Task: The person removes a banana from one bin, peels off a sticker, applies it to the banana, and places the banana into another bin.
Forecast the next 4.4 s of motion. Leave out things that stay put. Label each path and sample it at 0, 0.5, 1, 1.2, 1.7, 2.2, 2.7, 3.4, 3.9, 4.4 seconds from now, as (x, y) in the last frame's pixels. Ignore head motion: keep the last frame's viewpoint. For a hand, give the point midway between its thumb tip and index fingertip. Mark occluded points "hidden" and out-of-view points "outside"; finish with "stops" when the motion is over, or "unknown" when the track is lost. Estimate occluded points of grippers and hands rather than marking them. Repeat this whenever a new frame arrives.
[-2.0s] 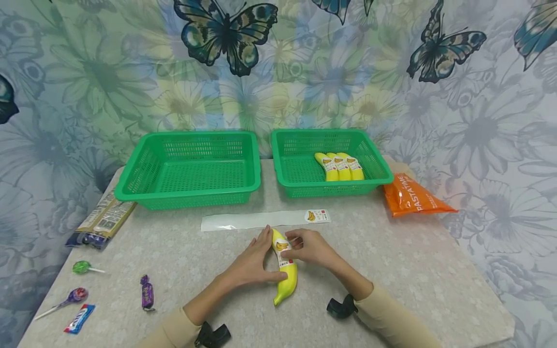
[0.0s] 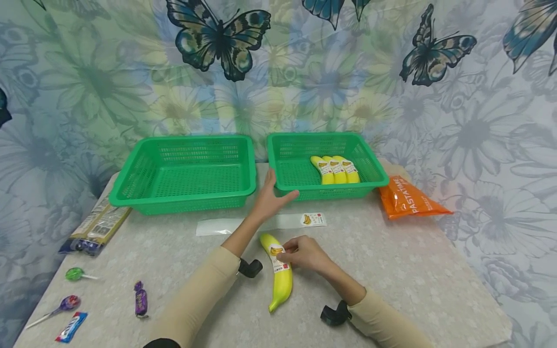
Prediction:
yellow banana with sticker: (281, 271) (281, 272) (281, 273) (282, 274) (290, 266) (313, 236) (320, 196) (316, 158) (315, 167) (316, 174)
right hand: (273, 253) (272, 256) (272, 257) (273, 256) (281, 249) (302, 220) (311, 181) (309, 149) (307, 160) (308, 164)

